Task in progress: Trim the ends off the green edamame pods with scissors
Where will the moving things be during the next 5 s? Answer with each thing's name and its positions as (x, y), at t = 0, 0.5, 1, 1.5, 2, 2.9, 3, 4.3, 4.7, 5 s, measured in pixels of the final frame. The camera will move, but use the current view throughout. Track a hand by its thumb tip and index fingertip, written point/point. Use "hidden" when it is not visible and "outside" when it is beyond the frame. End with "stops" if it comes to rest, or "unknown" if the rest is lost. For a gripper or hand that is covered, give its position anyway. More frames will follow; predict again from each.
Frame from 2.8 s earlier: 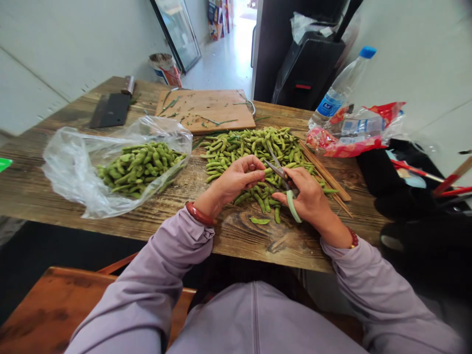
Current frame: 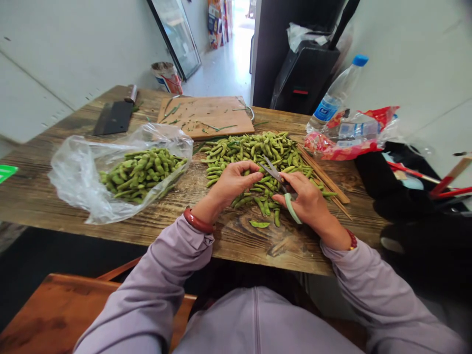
green edamame pod: hidden hidden hidden hidden hidden hidden hidden hidden (240, 171) (249, 171)
left hand: (266, 176)/(261, 178) (272, 183)/(272, 182) (268, 179)/(263, 177) (264, 173)/(256, 171) (268, 180)/(260, 177) (264, 168)/(254, 174) (265, 169)/(255, 175) (238, 185)/(242, 186) (250, 176)/(249, 175) (257, 176)/(259, 174)

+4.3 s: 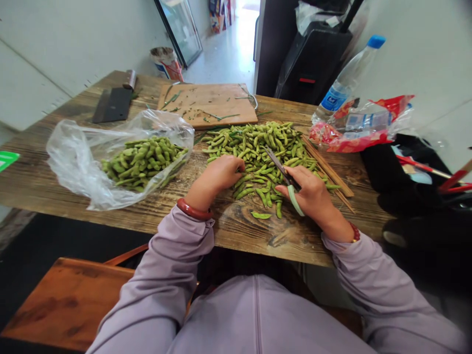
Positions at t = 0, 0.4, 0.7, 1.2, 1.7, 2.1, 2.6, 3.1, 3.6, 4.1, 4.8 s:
green edamame pod: hidden (242, 161) (252, 161) (251, 163) (259, 167) (252, 154) (257, 167) (260, 170) (260, 170) (257, 162) (261, 168)
left hand: (239, 176)/(244, 177) (252, 167)/(251, 166) (259, 167)/(261, 165) (266, 169)/(255, 169) (269, 175)/(265, 172) (260, 162)/(259, 147) (268, 171)/(268, 175) (271, 175)/(273, 177) (272, 174)/(269, 178) (265, 164)/(260, 162) (271, 171)/(264, 169)
right hand: (278, 187)/(278, 170) (277, 187)/(278, 171) (277, 188)/(277, 171) (276, 188)/(277, 171) (274, 192)/(273, 173) (276, 189)/(277, 173) (274, 192)/(274, 177) (273, 193)/(273, 178) (274, 193)/(274, 178) (275, 189)/(276, 169) (272, 194)/(274, 172)

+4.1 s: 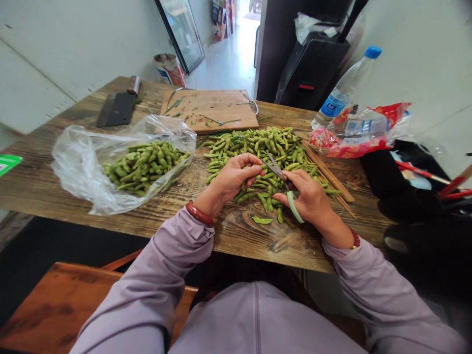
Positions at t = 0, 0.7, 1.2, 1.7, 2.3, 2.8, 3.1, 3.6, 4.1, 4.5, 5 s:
scissors with pale green handles: (284, 181) (282, 183) (283, 181) (286, 180) (285, 181) (283, 181) (281, 182) (278, 185) (277, 184) (289, 172) (269, 171)
green edamame pod: hidden hidden hidden hidden (247, 175) (252, 165) (259, 171) (258, 174) (258, 172) (251, 161) (243, 156)
left hand: (266, 169)/(261, 167) (273, 176)/(266, 174) (271, 170)/(264, 170) (258, 171)/(255, 171) (247, 180)/(248, 181) (259, 170)/(258, 167) (269, 176)/(266, 175) (273, 179)/(269, 177) (272, 178)/(268, 180) (262, 164)/(254, 163) (251, 157)/(244, 152)
right hand: (276, 194)/(277, 174) (273, 199)/(275, 176) (275, 196)/(276, 179) (278, 193)/(279, 177) (278, 192)/(278, 177) (277, 194)/(277, 176) (274, 196)/(273, 176) (270, 196)/(271, 177) (272, 193)/(272, 179) (278, 184)/(283, 167) (255, 179)/(266, 157)

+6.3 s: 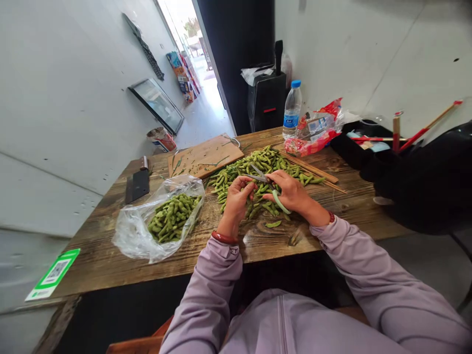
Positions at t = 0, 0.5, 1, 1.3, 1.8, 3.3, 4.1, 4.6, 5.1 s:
scissors with pale green handles: (269, 184) (270, 185) (268, 189) (271, 181) (275, 180) (287, 170) (268, 184) (266, 182) (268, 177)
green edamame pod: (251, 182) (247, 182) (242, 182) (238, 193) hidden hidden hidden hidden hidden
green edamame pod: hidden hidden hidden hidden hidden hidden (242, 188) (241, 186) (233, 185)
left hand: (256, 183)/(251, 183) (254, 181)/(249, 181) (249, 179)/(245, 182) (240, 178)/(236, 185) (177, 189)/(175, 188) (238, 194)/(232, 188) (245, 185)/(249, 186) (242, 183)/(246, 185) (236, 183)/(239, 185)
right hand: (263, 196)/(263, 177) (264, 196)/(263, 182) (264, 196)/(263, 186) (267, 190)/(268, 179) (268, 189)/(270, 177) (277, 177)/(280, 167) (262, 190)/(261, 178) (261, 193)/(258, 178) (263, 187)/(261, 174)

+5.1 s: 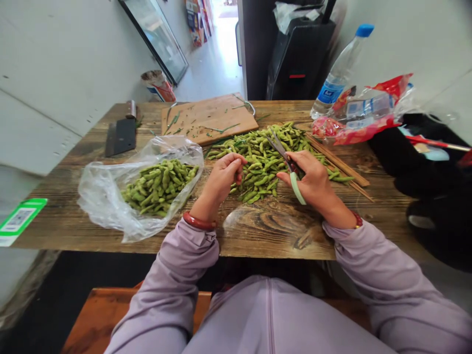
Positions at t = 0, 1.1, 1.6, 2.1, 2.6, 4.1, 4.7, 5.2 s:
scissors with pale green handles: (288, 162) (276, 176) (275, 176) (276, 178) (275, 173) (277, 175) (279, 172) (279, 172)
green edamame pod: (240, 162) (253, 170) (254, 173) (252, 171) (250, 167) (243, 160) hidden hidden
left hand: (245, 161)/(247, 164) (263, 172)/(264, 171) (266, 175)/(267, 175) (266, 175)/(265, 172) (262, 171)/(258, 169) (251, 163)/(244, 163) (248, 168)/(249, 168) (240, 164)/(242, 166)
right hand: (278, 174)/(280, 156) (270, 189)/(266, 167) (268, 192)/(266, 172) (271, 189)/(268, 172) (271, 184)/(271, 168) (270, 186)/(269, 170) (272, 183)/(272, 167) (273, 183)/(272, 167)

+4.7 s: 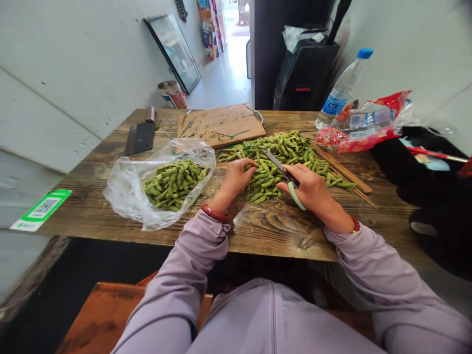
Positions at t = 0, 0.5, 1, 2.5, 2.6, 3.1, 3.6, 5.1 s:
green edamame pod: hidden hidden hidden hidden (243, 177) (246, 164) (243, 168) (258, 174)
left hand: (256, 170)/(256, 169) (248, 166)/(249, 168) (245, 177)/(248, 175) (247, 179)/(246, 179) (246, 182)/(245, 183) (255, 169)/(248, 170) (252, 162)/(248, 162) (271, 176)/(274, 175)

